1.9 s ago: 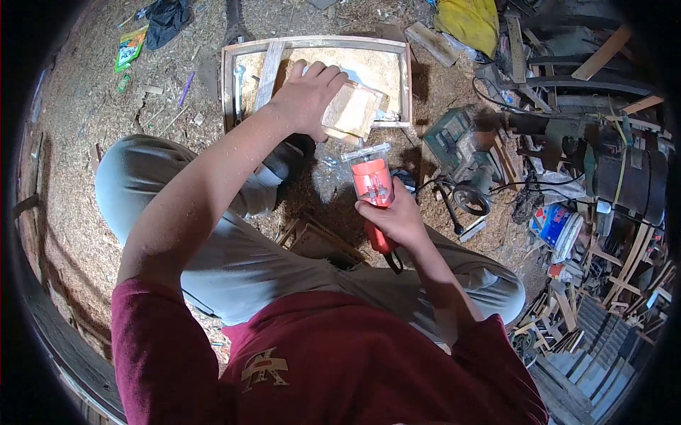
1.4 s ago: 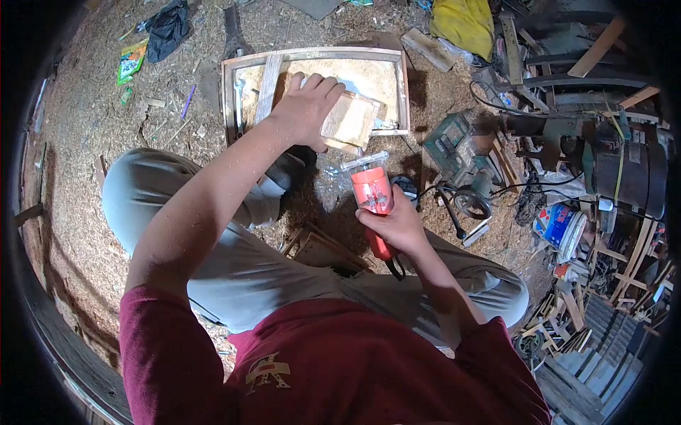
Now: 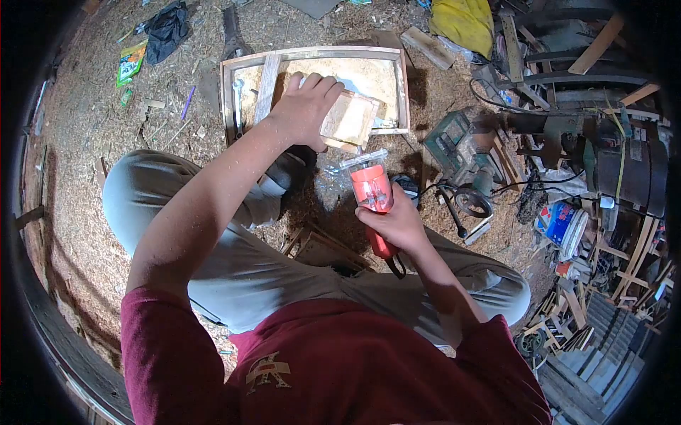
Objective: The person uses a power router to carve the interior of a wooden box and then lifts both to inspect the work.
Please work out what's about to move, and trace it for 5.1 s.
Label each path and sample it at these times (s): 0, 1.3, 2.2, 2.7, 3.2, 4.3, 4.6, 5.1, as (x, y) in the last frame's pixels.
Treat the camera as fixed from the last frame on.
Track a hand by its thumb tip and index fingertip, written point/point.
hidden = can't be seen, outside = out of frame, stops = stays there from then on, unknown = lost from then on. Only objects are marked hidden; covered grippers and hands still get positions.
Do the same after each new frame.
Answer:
orange power router: (373, 200) (374, 200) (375, 204) (378, 207) (437, 186) (510, 171) (492, 173) (484, 192)
small wooden box: (347, 121) (347, 121) (347, 120) (348, 121) (378, 135) stops
left hand: (316, 146)/(339, 87) (316, 145)/(337, 86) (318, 145)/(338, 86) (318, 145)/(339, 84) (366, 173)/(368, 143) (451, 224)/(456, 199) (426, 156)/(412, 125) (343, 160)/(353, 148)
right hand: (359, 212)/(375, 195) (359, 212)/(377, 195) (360, 217)/(379, 198) (363, 221)/(381, 202) (431, 175)/(425, 173) (539, 147)/(500, 139) (516, 150)/(484, 144) (505, 168)/(476, 167)

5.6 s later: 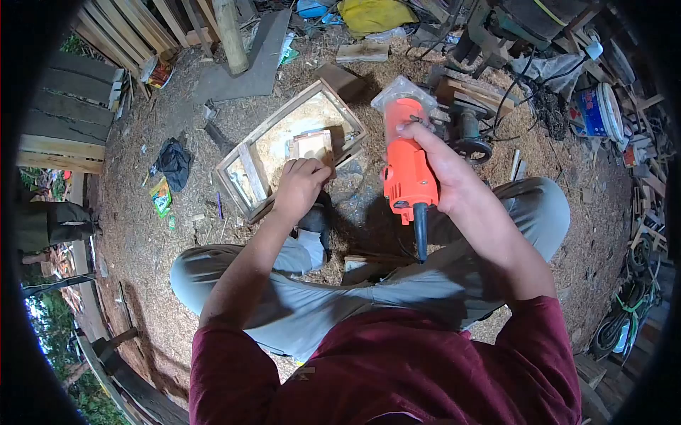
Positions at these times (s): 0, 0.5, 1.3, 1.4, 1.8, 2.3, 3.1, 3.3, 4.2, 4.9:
orange power router: (408, 154) (406, 156) (621, 250) (641, 279) hidden (613, 307) (599, 362) (598, 366) (558, 407) (557, 417)
small wooden box: (312, 150) (313, 157) (453, 70) (474, 83) (514, 135) (636, 257) (629, 303) (627, 307) (585, 408) (574, 415)
left hand: (317, 182)/(325, 174) (320, 184)/(310, 142) (453, 119)/(423, 25) (470, 125)/(447, 32) (483, 156)/(484, 54) (606, 269)/(632, 181) (610, 312)/(618, 278) (605, 315)/(619, 283) (553, 393)/(592, 383) (547, 400)/(586, 387)
right hand: (400, 126)/(389, 145) (398, 129)/(387, 149) (661, 245)/(621, 206) unknown

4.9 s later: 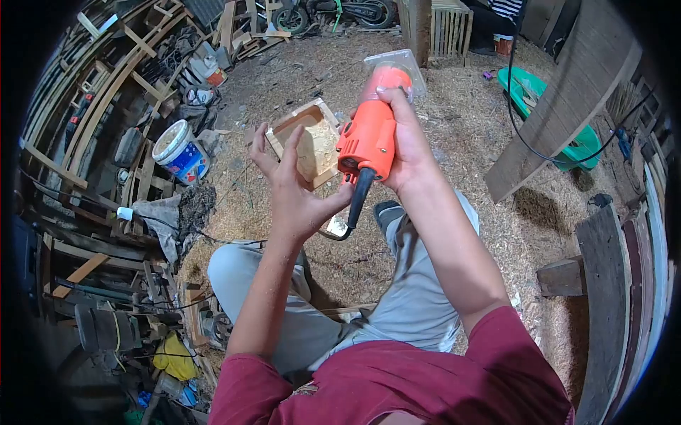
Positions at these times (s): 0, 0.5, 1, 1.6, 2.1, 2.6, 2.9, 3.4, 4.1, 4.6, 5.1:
orange power router: (376, 123) (353, 131) (311, 176) (298, 194) (297, 192) (301, 193) stops
small wooden box: (310, 143) (249, 114) (243, 118) (240, 122) (242, 120) stops
left hand: (351, 185)/(300, 128) (242, 128)/(212, 110) (227, 124)/(225, 116) (224, 126)/(217, 111) stops
right hand: (383, 84)/(357, 105) (343, 95)/(334, 122) (288, 185)/(306, 166) (277, 213)/(297, 184) (276, 211)/(294, 182) (279, 209)/(298, 184) (281, 211)/(298, 185) (283, 212)/(300, 186) stops

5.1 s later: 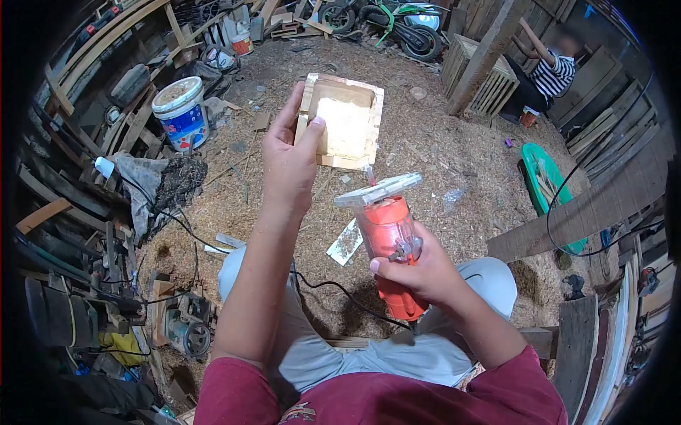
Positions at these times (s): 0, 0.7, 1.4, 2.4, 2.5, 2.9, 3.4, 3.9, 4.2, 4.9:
left hand: (322, 118)/(304, 86) (327, 119)/(307, 85) (328, 121)/(308, 87) (322, 120)/(303, 91) (322, 119)/(303, 93) (321, 120)/(306, 93) (326, 122)/(310, 94) (332, 124)/(317, 96) (326, 122)/(311, 94) (325, 123)/(309, 95)

